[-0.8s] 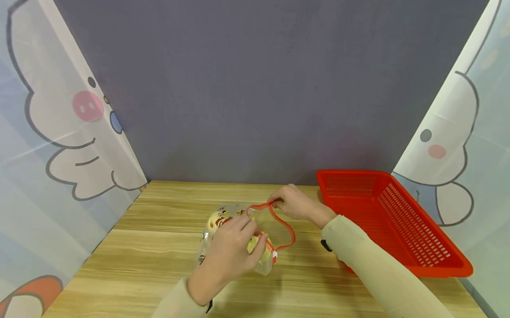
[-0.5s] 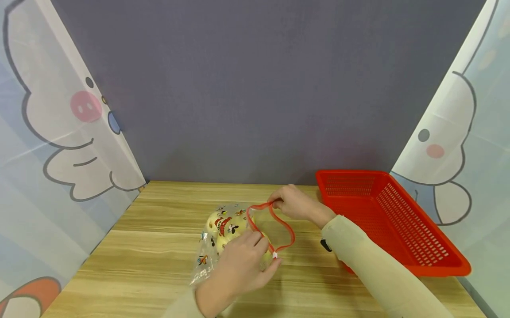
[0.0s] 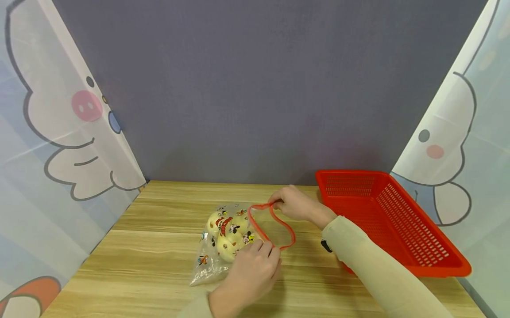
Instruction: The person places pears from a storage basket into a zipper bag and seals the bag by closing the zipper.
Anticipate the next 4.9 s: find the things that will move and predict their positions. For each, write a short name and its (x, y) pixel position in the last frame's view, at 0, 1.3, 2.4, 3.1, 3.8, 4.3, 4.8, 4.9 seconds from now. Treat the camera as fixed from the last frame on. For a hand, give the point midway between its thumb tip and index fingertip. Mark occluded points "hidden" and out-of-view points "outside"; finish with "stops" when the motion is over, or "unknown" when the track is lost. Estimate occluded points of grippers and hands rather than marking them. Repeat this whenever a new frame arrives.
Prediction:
clear zipper bag of pears with red seal: (241, 236) (254, 219) (252, 216) (258, 216) (261, 214) stops
left hand: (275, 265) (235, 214) (207, 191) (206, 187) (215, 180) (213, 178) (217, 178) (219, 179)
right hand: (271, 209) (282, 196) (299, 188) (314, 186) (315, 182) (315, 180) (311, 175) (306, 175)

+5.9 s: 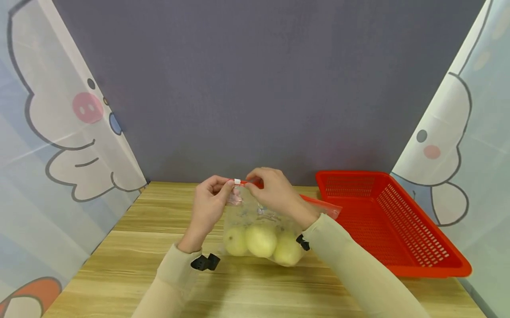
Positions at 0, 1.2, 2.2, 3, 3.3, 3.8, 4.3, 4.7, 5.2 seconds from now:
left hand: (232, 185) (231, 187) (231, 187) (227, 186) (226, 186) (224, 186) (222, 185) stops
right hand: (243, 185) (238, 187) (241, 188) (250, 187) (251, 186) (254, 185) (257, 185) (261, 185) (263, 185)

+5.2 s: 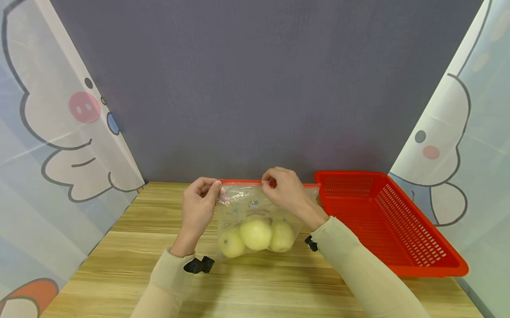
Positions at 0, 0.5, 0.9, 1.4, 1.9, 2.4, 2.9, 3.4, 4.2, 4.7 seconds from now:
right hand: (262, 185) (265, 186) (267, 186) (269, 186) (271, 186) (273, 186) (277, 187) (281, 186) (285, 186) (288, 185)

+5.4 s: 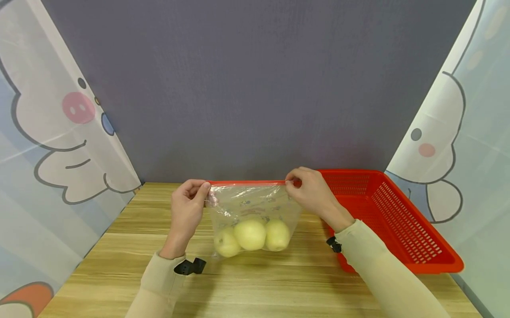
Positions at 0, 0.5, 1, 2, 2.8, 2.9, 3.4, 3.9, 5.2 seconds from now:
right hand: (288, 184) (290, 185) (290, 185) (294, 185) (299, 185) (299, 184) (300, 185) (303, 184) (303, 188)

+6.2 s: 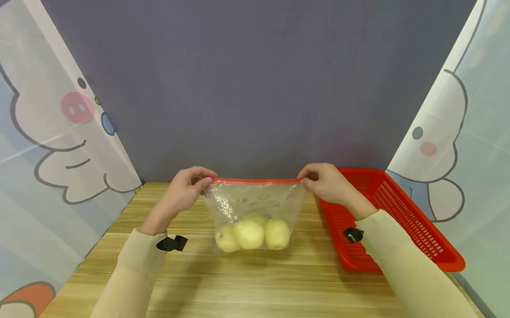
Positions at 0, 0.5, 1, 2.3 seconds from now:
clear zipper bag of pears with red seal: (254, 215) (261, 197) (266, 196) (263, 221)
left hand: (211, 181) (222, 161) (229, 175) (249, 252)
right hand: (301, 184) (306, 166) (311, 179) (280, 251)

